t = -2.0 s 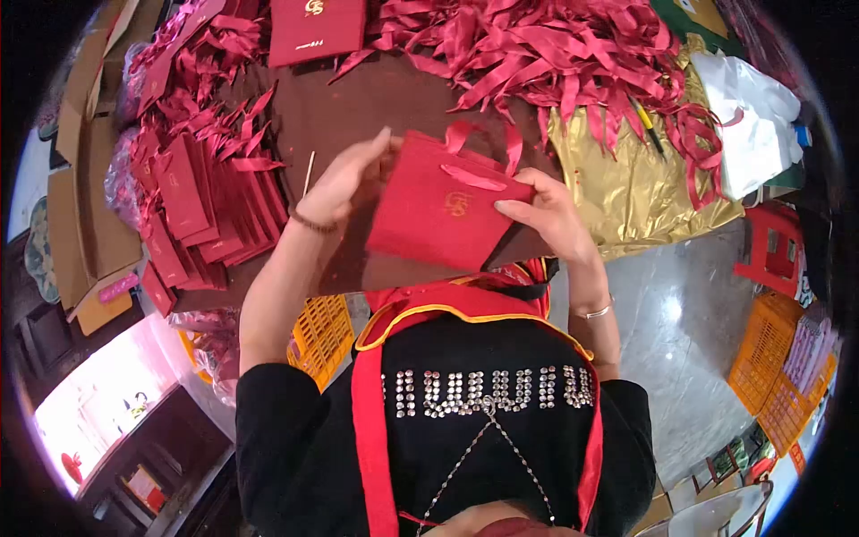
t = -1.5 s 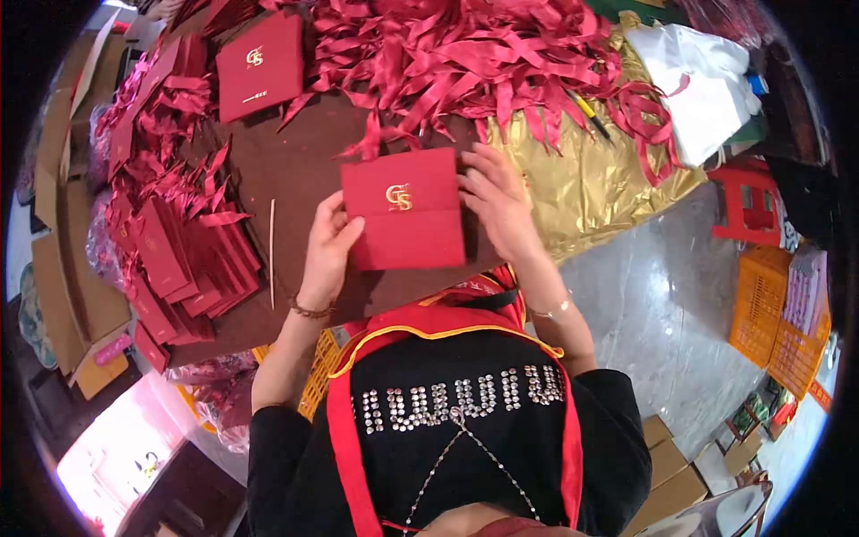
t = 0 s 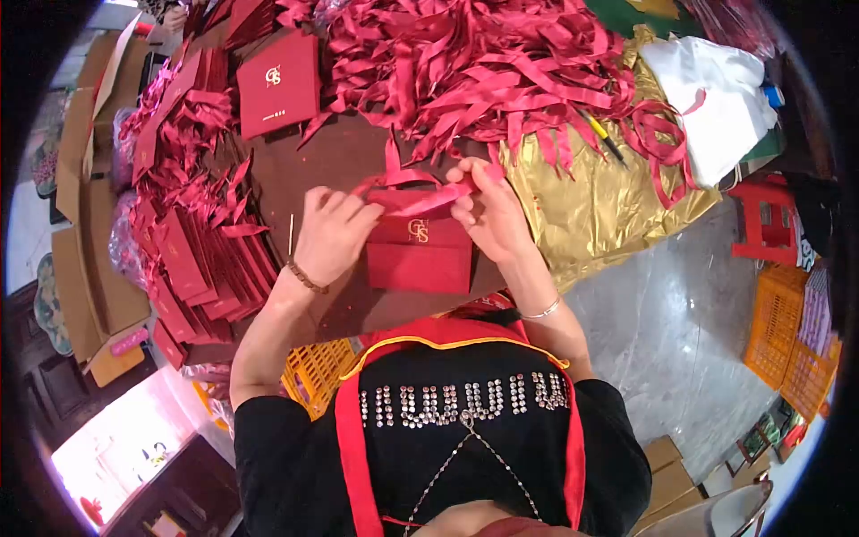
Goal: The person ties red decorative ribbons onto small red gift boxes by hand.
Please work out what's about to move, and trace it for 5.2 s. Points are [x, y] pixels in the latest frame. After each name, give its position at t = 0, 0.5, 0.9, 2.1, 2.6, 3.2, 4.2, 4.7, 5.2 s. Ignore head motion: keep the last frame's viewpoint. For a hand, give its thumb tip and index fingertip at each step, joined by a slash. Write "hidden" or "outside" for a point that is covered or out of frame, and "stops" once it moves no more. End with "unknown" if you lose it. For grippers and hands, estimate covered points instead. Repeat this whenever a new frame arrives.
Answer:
red paper gift bag with gold logo: [419, 242] [419, 242] [419, 242] [417, 263] stops
red satin ribbon: [393, 161] [393, 161] [393, 161] [406, 182] [409, 183] [405, 185] stops
red satin ribbon: [419, 203] [393, 226] [383, 233] [411, 266] [417, 271] stops
left hand: [369, 225]/[376, 210] [303, 237]/[305, 220] [324, 224]/[319, 220] [379, 252]/[385, 240] [382, 249]/[380, 245] [383, 237]/[380, 234] [386, 246]/[380, 249] [386, 245]/[385, 244] [376, 239]/[374, 240]
right hand: [481, 166]/[462, 165] [466, 298]/[447, 251] [452, 220]/[443, 196] [411, 230]/[407, 208] [414, 232]/[412, 215] [415, 235]/[410, 215] [413, 242]/[403, 226] stops

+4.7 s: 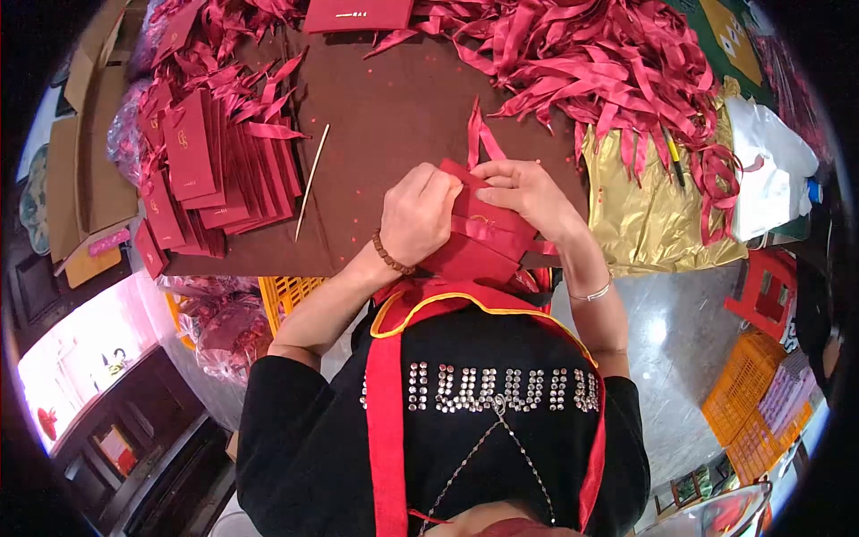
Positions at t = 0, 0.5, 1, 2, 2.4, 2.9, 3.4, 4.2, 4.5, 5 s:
red paper gift bag with gold logo: [481, 226] [477, 223] [477, 223] [475, 228] [474, 235] [475, 230] [459, 235] [457, 237] [452, 234] [463, 227]
red satin ribbon: [479, 134] [479, 134] [480, 134] [478, 135] [466, 140] [468, 138] [488, 145] [494, 153] [493, 154] [496, 141]
red satin ribbon: [481, 231] [475, 228] [475, 230] [475, 233] [476, 234] [475, 234] [435, 230] [437, 240] [453, 214] [459, 208]
left hand: [452, 188]/[452, 187] [440, 179]/[438, 179] [452, 186]/[448, 184] [449, 187]/[445, 187] [452, 186]/[451, 186] [455, 194]/[454, 188] [451, 175]/[452, 172] [453, 198]/[451, 199] [465, 141]/[460, 151] [417, 109]/[415, 103]
right hand: [482, 197]/[471, 175] [475, 193]/[467, 175] [475, 193]/[464, 176] [475, 195]/[467, 176] [471, 204]/[458, 183] [470, 199]/[459, 181] [463, 211]/[460, 189] [468, 218]/[460, 201] [458, 219]/[447, 203] [538, 197]/[539, 180]

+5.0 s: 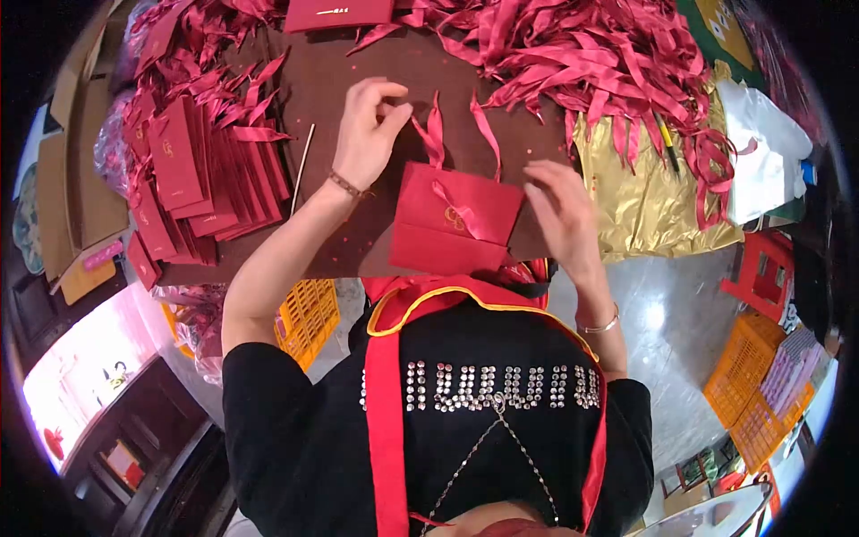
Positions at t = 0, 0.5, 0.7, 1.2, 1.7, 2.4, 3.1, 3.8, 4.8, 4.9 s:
red paper gift bag with gold logo: [455, 222] [466, 225] [471, 230] [466, 226] [461, 224] [461, 224] [441, 236] [457, 229] [473, 229] [478, 229]
red satin ribbon: [485, 130] [485, 130] [485, 130] [485, 130] [485, 130] [485, 130] [440, 143] [477, 147] stops
red satin ribbon: [451, 203] [475, 232] [475, 232] [475, 234] [470, 251] [407, 221] [426, 221] [446, 210] [467, 211] [468, 210]
left hand: [404, 104]/[401, 97] [456, 243]/[476, 227] [465, 231]/[469, 227] [440, 223]/[441, 219] [462, 263]/[478, 231] [490, 258]/[502, 220] [428, 219]/[432, 212] [443, 209]/[446, 204] [469, 212]/[470, 208] [470, 212]/[469, 208]
right hand: [530, 188]/[531, 170] [521, 242]/[522, 230] [487, 245]/[493, 221] [529, 258]/[522, 252] [501, 253]/[493, 254] [493, 239]/[498, 221] [487, 191]/[476, 175] [505, 220]/[502, 206] [504, 200]/[491, 202] [505, 200]/[490, 201]

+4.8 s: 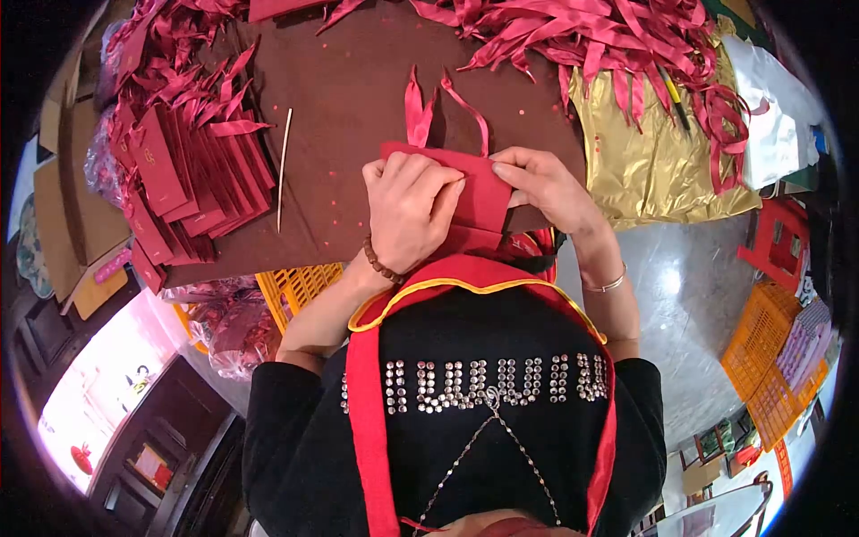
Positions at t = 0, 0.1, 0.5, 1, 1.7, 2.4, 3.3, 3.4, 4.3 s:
red paper gift bag with gold logo: [454, 201] [459, 201] [473, 199] [475, 196] [480, 201] [468, 198] [462, 196] [462, 195] [457, 217]
red satin ribbon: [456, 181] [458, 180] [460, 175] [468, 176] [477, 175] [466, 172] [468, 174] [468, 173] [433, 225]
right hand: [496, 167]/[483, 170] [497, 166]/[482, 169] [501, 163]/[484, 170] [500, 164]/[484, 169] [498, 178]/[487, 172] [487, 183]/[481, 175] [484, 182]/[478, 174] [486, 182]/[480, 173] [482, 198]/[482, 177]

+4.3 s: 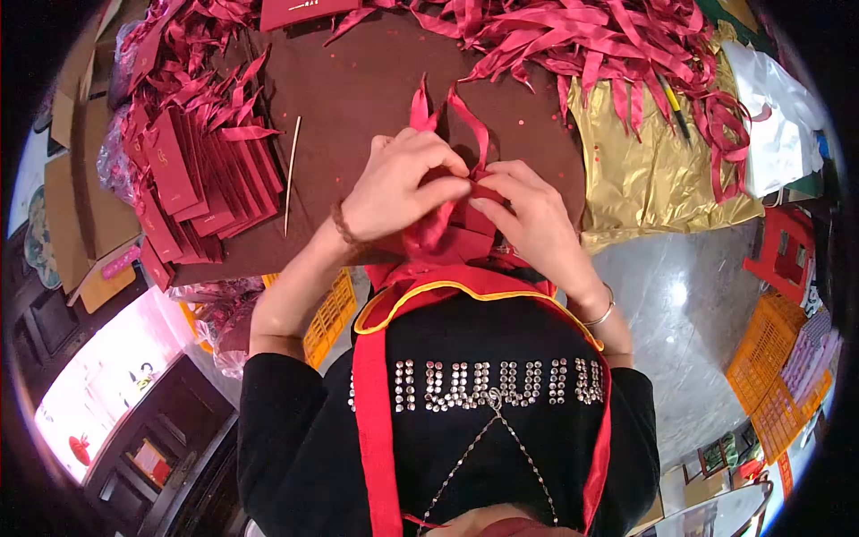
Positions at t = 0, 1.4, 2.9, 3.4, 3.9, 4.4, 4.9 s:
red paper gift bag with gold logo: [450, 222] [424, 220] [435, 215] [426, 215] [413, 200] [411, 197] [418, 201]
red satin ribbon: [472, 124] hidden [464, 109] [467, 113] [472, 115] [484, 113] [490, 105]
red satin ribbon: [432, 231] [422, 214] [440, 182] [429, 191] [427, 173] [428, 164] [437, 172]
left hand: [455, 186]/[453, 172] [492, 79]/[495, 91] [420, 177]/[419, 164] [412, 149]/[391, 145] [380, 110]/[376, 112] [374, 96]/[375, 100] [415, 163]/[416, 146]
right hand: [480, 205]/[480, 185] [462, 202]/[465, 190] [469, 191]/[470, 180] [468, 201]/[471, 192] [458, 221]/[462, 197] [450, 223]/[464, 189] [465, 213]/[471, 174]

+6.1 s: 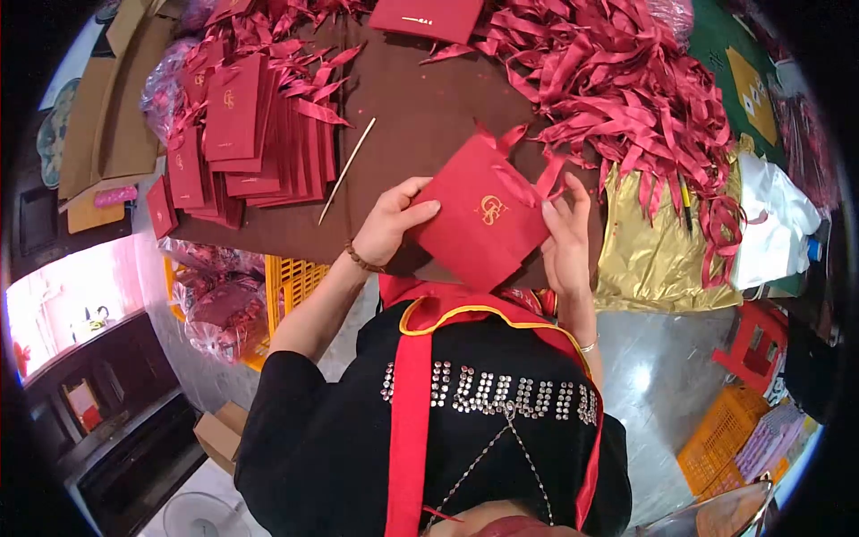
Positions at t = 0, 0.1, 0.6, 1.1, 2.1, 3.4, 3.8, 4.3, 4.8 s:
red paper gift bag with gold logo: [483, 212] [477, 198] [168, 72] [237, 92] stops
red satin ribbon: [514, 183] [500, 161] [143, 23] hidden hidden hidden hidden hidden hidden
red paper gift bag with gold logo: [427, 15] [427, 15] [427, 15] [427, 15] [452, 3] [533, 169] [533, 169] [533, 169] [525, 170]
red satin ribbon: hidden hidden hidden hidden hidden [671, 137] [562, 161] [465, 168] [404, 142]
left hand: [438, 207]/[448, 186] [425, 195]/[434, 172] [159, 123]/[143, 103] [317, 84]/[314, 64] [417, 7]/outside [618, 118]/[654, 110] [451, 158]/[458, 143] [340, 79]/[367, 62] [481, 135]/[488, 131]
right hand: [548, 204]/[566, 175] [550, 205]/[566, 179] [544, 211]/[540, 194] [540, 221]/[537, 204] [554, 239]/[550, 220] [613, 196]/[584, 160] [653, 172]/[638, 151] [536, 265]/[533, 239] [543, 129]/[547, 109]

